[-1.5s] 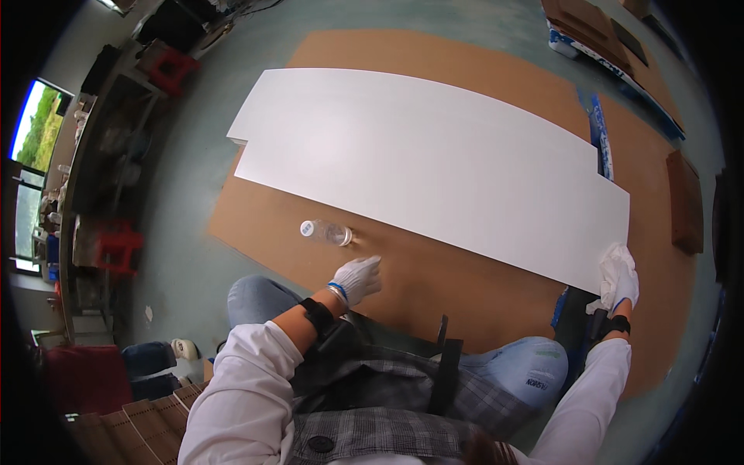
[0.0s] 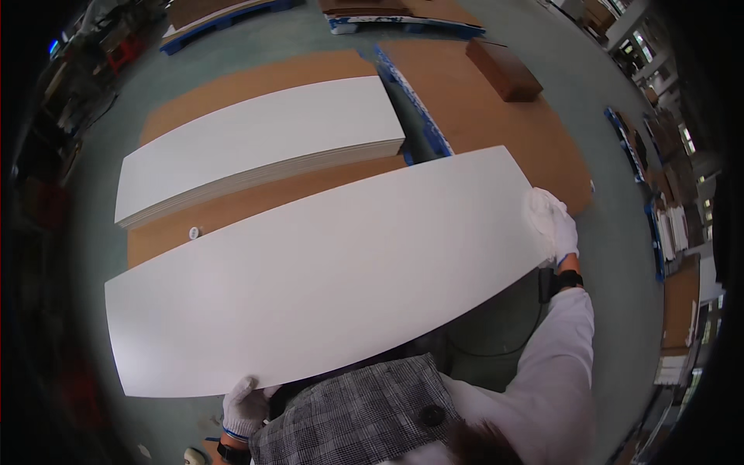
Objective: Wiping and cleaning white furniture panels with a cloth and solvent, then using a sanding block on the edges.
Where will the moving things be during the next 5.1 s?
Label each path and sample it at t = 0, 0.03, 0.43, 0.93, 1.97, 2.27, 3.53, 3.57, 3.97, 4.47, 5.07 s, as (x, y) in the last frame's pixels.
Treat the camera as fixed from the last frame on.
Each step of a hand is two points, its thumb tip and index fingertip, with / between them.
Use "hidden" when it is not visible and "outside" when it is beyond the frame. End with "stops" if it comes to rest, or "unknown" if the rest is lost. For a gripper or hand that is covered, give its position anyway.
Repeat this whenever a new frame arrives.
long white furniture panel: (331, 279) (334, 276) (346, 266) (355, 251) (315, 267) (274, 285) (279, 232) (279, 229) (279, 233) (278, 241) (267, 263)
white wiping cloth: (539, 217) (540, 217) (522, 198) (482, 156) (526, 177) (372, 173) (418, 251) (418, 246) (428, 240) (428, 243) (426, 251)
left hand: (246, 375)/(259, 365) (246, 378)/(259, 369) (228, 363)/(224, 353) (246, 357)/(240, 339) (246, 350)/(242, 333) (255, 348)/(249, 331) (205, 310)/(179, 315) (209, 301)/(182, 304) (230, 266)/(217, 266) (240, 269)/(226, 269) (232, 295)/(217, 295)
right hand: (558, 210)/(556, 212) (555, 209)/(553, 211) (529, 192)/(533, 186) (469, 155)/(476, 143) (525, 192)/(527, 173) (369, 180)/(376, 157) (407, 244)/(399, 214) (407, 241)/(399, 212) (415, 241)/(411, 213) (421, 247)/(420, 220) (420, 260)/(419, 233)

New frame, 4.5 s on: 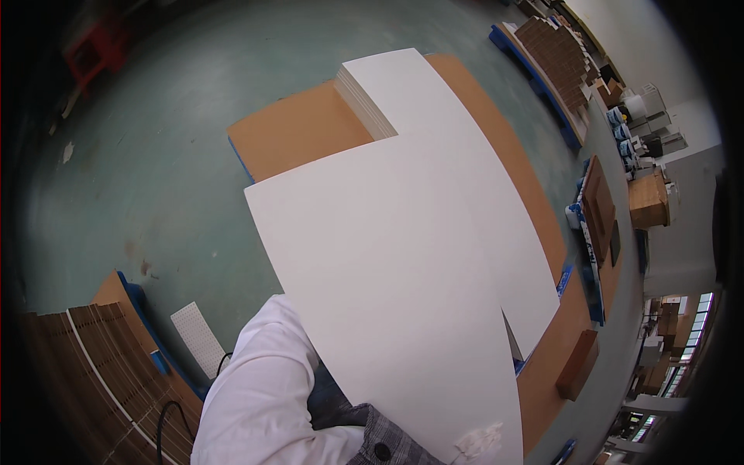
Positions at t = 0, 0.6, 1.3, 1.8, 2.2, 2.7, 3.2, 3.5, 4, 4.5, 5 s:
long white furniture panel: (407, 302) (379, 299) (391, 349) (404, 368) (413, 371) (431, 379) (434, 376) (429, 366) (423, 355) (419, 349) (416, 351)
clear plastic solvent bottle: hidden hidden (309, 403) (392, 456) outside (522, 383) (497, 302) (475, 261) (386, 148) (308, 253) (168, 334)
white wiping cloth: (478, 442) (472, 444) (477, 411) stops
left hand: (349, 256)/(339, 236) (316, 258)/(306, 237) (189, 290)/(177, 248) (199, 332)/(244, 308) (239, 341)/(305, 325) (356, 255)/(431, 236) (331, 175)/(398, 147) (314, 135)/(357, 107) (256, 80)/(289, 51) (176, 143)/(200, 106) (108, 212)/(112, 179)
right hand: (474, 440)/(489, 427) (465, 445)/(480, 432) (479, 421)/(493, 407) stops

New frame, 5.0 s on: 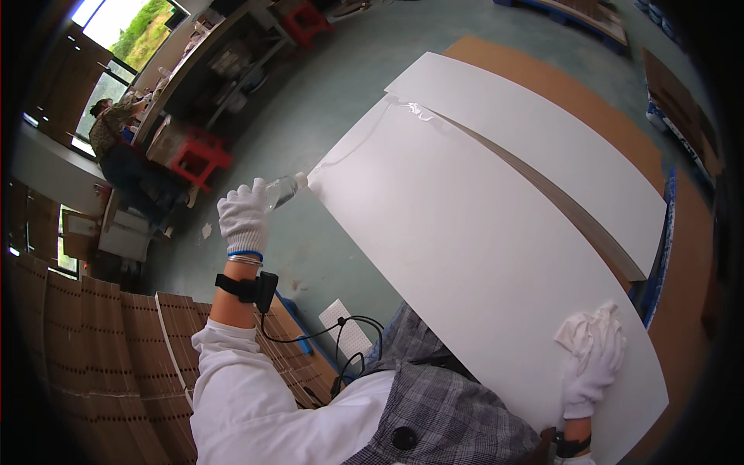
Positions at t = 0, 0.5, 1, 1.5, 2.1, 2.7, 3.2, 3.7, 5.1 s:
long white furniture panel: (500, 267) (500, 266) (482, 254) (476, 256) (464, 253) (464, 260) (492, 277) (517, 310) (497, 291)
white wiping cloth: (584, 329) (586, 331) (592, 333) (599, 345) (584, 285) (472, 209) (467, 250) (473, 265) (359, 159)
left hand: (257, 199)/(257, 183) (275, 224)/(263, 201) (364, 219)/(352, 214) (418, 232)/(408, 229) (343, 210)/(359, 207) (354, 237)/(366, 233) (362, 267)/(360, 273) (482, 283)/(492, 240) (375, 149)/(371, 133)
right hand: (586, 349)/(601, 327) (588, 349)/(602, 327) (590, 347)/(606, 324) (594, 354)/(611, 334) (584, 301)/(605, 273) (468, 240)/(456, 224) (467, 259)/(474, 236) (593, 277)/(610, 260) (626, 290)/(622, 292)

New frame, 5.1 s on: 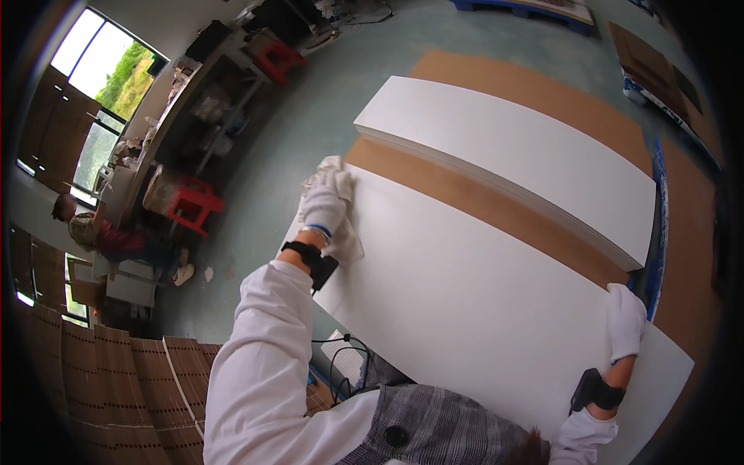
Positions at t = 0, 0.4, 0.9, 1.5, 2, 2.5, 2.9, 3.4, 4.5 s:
long white furniture panel: (477, 312) (479, 309) (462, 303) (465, 298) (463, 294) (470, 295) (466, 298) (480, 295) (471, 296)
white wiping cloth: (335, 198) (339, 194) (309, 245) (346, 265) (344, 216) (329, 197) (292, 261) (230, 218) (406, 263)
left hand: (349, 186)/(343, 170) (348, 171)/(347, 155) (310, 244)/(303, 227) (366, 284)/(365, 260) (370, 228)/(372, 204) (339, 188)/(332, 177) (295, 259)/(288, 247) (196, 210)/(193, 195) (405, 278)/(411, 253)

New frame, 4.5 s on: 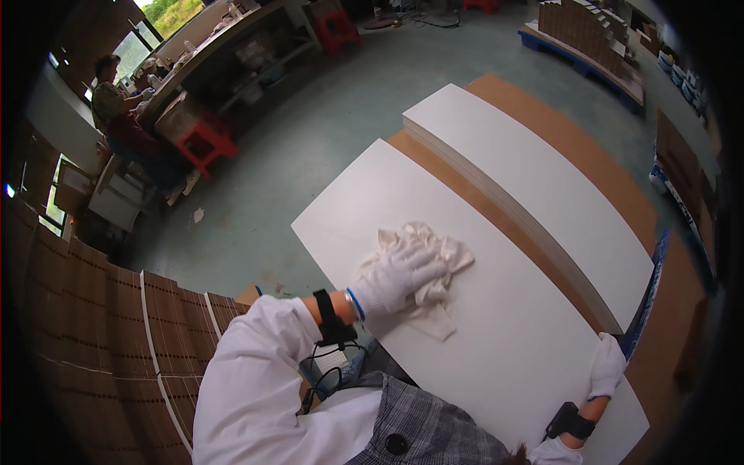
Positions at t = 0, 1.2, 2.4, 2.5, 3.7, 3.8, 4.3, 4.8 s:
long white furniture panel: (477, 312) (486, 332) (495, 344) (496, 345) (552, 389) (534, 365) (458, 316) (456, 297)
white wiping cloth: (428, 265) (360, 173) (460, 288) (447, 272) (619, 439) (605, 449) (564, 386) (579, 344)
left hand: (422, 279)/(436, 256) (350, 167)/(353, 150) (449, 319)/(471, 296) (439, 302)/(458, 278) (416, 312)/(432, 287) (410, 314)/(429, 295) (330, 277)/(328, 255) (273, 324)/(263, 331)
right hand: (608, 338)/(604, 337) (605, 340)/(602, 338) (603, 335)/(600, 333) (603, 334)/(600, 332) (623, 444)/(638, 440) (611, 451)/(620, 448) (559, 409)/(572, 386) (579, 359)/(589, 332)

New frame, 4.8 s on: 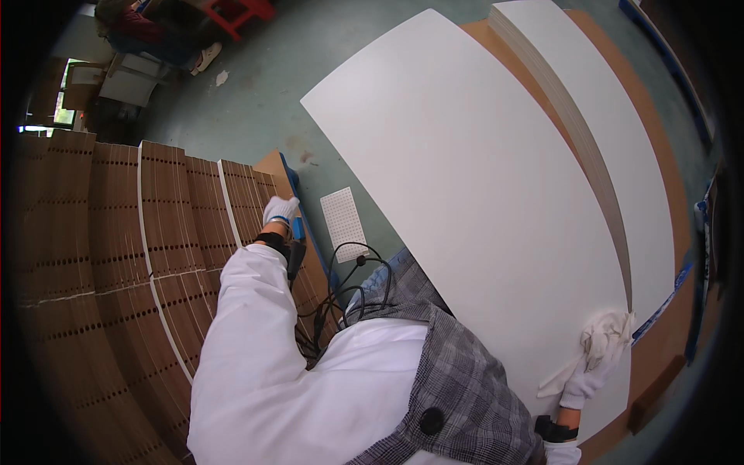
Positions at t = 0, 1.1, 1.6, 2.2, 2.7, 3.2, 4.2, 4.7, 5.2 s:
white wiping cloth: (601, 339) (611, 305) (607, 301) stops
blue sanding block: (298, 229) (298, 151) (306, 143) (321, 146) (347, 165) (337, 155) (305, 110) (299, 98) (300, 99)
left hand: (295, 199)/(282, 206) (314, 155)/(296, 144) (326, 149)/(314, 131) (336, 147)/(324, 138) (363, 170)/(350, 152) (354, 156)/(341, 141) (322, 108)/(311, 104) (317, 101)/(306, 96) (313, 100)/(302, 95)
right hand: (593, 352)/(615, 335) (627, 275)/(627, 262) (625, 278)/(626, 261) (626, 279)/(635, 263) (625, 286)/(636, 266) stops

